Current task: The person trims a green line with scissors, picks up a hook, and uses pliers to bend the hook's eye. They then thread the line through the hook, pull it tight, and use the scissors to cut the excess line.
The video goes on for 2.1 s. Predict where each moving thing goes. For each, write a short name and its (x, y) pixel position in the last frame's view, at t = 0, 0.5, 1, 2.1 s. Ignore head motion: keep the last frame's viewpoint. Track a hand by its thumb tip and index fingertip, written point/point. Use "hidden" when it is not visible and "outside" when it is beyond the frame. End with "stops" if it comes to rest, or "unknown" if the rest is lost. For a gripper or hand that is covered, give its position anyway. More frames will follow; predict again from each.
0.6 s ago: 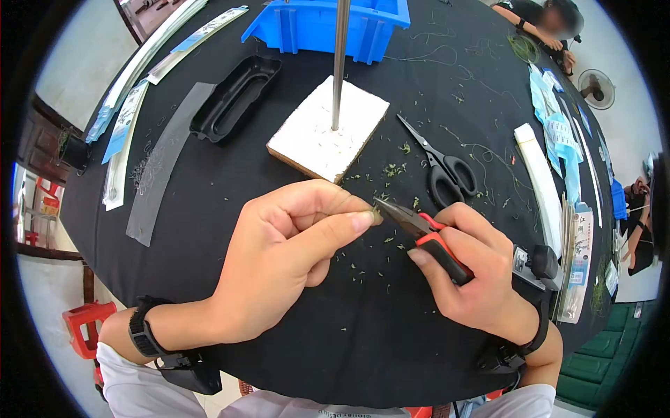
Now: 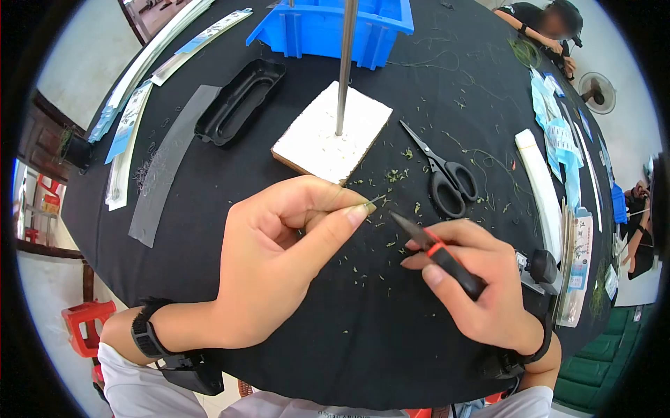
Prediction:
red and black needle-nose pliers: (435, 249) (432, 256) (428, 259) (429, 262)
small hook with green line: (373, 204) (386, 223) stops
left hand: (355, 213)/(359, 207) (367, 238)/(370, 222) (364, 235)/(365, 221) (369, 229)/(364, 227)
right hand: (423, 272)/(423, 258) (419, 282)/(422, 292) (416, 288)/(416, 282) (434, 286)/(415, 297)

